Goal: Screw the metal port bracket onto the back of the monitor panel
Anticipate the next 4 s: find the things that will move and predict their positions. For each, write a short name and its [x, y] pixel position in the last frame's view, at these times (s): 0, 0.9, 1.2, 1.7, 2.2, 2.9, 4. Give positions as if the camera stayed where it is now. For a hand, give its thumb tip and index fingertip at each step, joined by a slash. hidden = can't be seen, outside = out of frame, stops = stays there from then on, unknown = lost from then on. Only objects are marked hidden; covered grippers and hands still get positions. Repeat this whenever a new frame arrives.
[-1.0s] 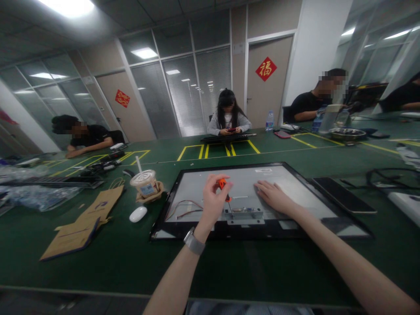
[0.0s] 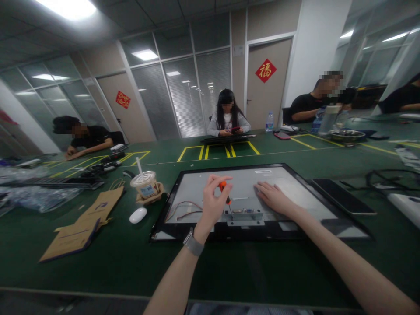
left hand: [228, 183]/[232, 180] [234, 186]/[227, 182] [232, 186]/[225, 178] [227, 181]/[229, 183] [235, 185]/[234, 184] [224, 180]/[232, 180] [234, 191]/[237, 177]

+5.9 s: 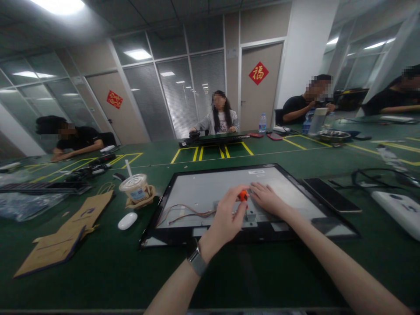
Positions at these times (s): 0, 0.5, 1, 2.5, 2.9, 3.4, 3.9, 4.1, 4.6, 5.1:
left hand: [245, 203]/[250, 190] [238, 194]/[242, 189] [239, 196]/[240, 185] [234, 193]/[240, 184] [236, 193]/[239, 185] [237, 195]/[241, 185] [243, 198]/[245, 191] [236, 194]/[243, 184] [239, 194]/[241, 188] [236, 193]/[241, 184]

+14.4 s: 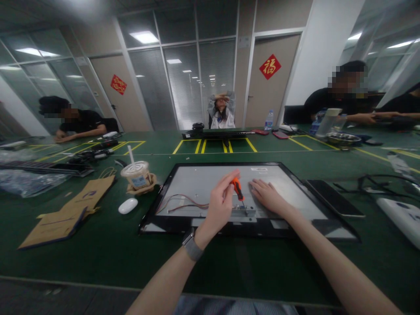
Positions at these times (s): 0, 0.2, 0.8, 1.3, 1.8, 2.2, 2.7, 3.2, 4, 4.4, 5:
left hand: [233, 185]/[240, 173] [240, 187]/[241, 179] [234, 185]/[243, 176] [234, 184]/[240, 176] [233, 183]/[241, 176] [233, 183]/[240, 175] [240, 188]/[243, 179] [242, 189]/[246, 181] [235, 187]/[242, 173] [236, 188]/[241, 172] [240, 190]/[236, 172]

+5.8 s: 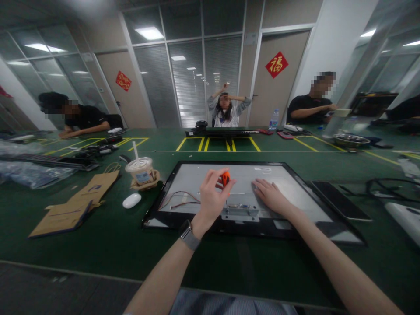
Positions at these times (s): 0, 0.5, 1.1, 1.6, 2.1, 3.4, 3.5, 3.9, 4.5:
left hand: [235, 179]/[229, 171] [236, 180]/[231, 173] [225, 174]/[230, 176] [227, 175]/[233, 170] [222, 175]/[229, 168] [228, 175]/[230, 175] [224, 173]/[230, 172] [225, 173]/[231, 172] [230, 178]/[230, 174]

